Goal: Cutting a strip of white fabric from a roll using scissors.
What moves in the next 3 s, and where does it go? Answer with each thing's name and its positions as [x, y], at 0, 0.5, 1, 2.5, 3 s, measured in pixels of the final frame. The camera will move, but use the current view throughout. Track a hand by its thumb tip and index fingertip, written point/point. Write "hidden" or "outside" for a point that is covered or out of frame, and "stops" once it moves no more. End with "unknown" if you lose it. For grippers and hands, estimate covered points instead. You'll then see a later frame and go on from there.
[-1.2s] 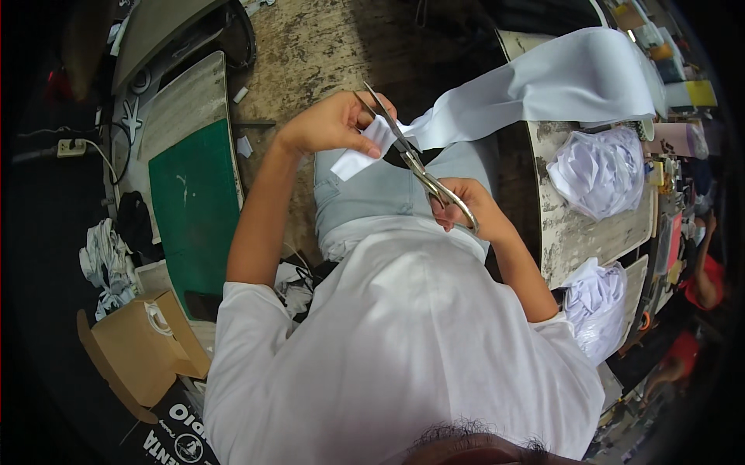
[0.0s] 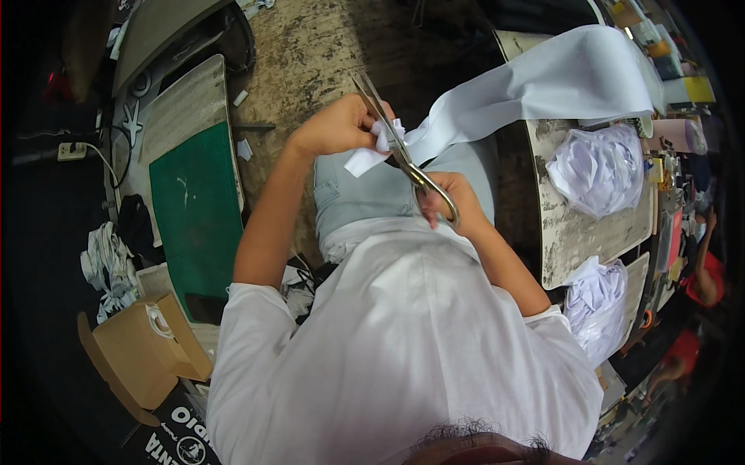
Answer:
large metal scissors: [406, 160] [406, 191] [389, 145] [436, 139] [441, 136]
long white fabric strip: [501, 96] [492, 99] [490, 101] [527, 89] [529, 86]
left hand: [383, 146]/[392, 129] [326, 108]/[333, 100] [296, 136]/[314, 130] [392, 105]/[402, 79] [395, 107]/[404, 89]
right hand: [425, 197]/[424, 203] [444, 208]/[415, 230] [429, 166]/[398, 196] [487, 171]/[448, 184] [504, 168]/[439, 179]

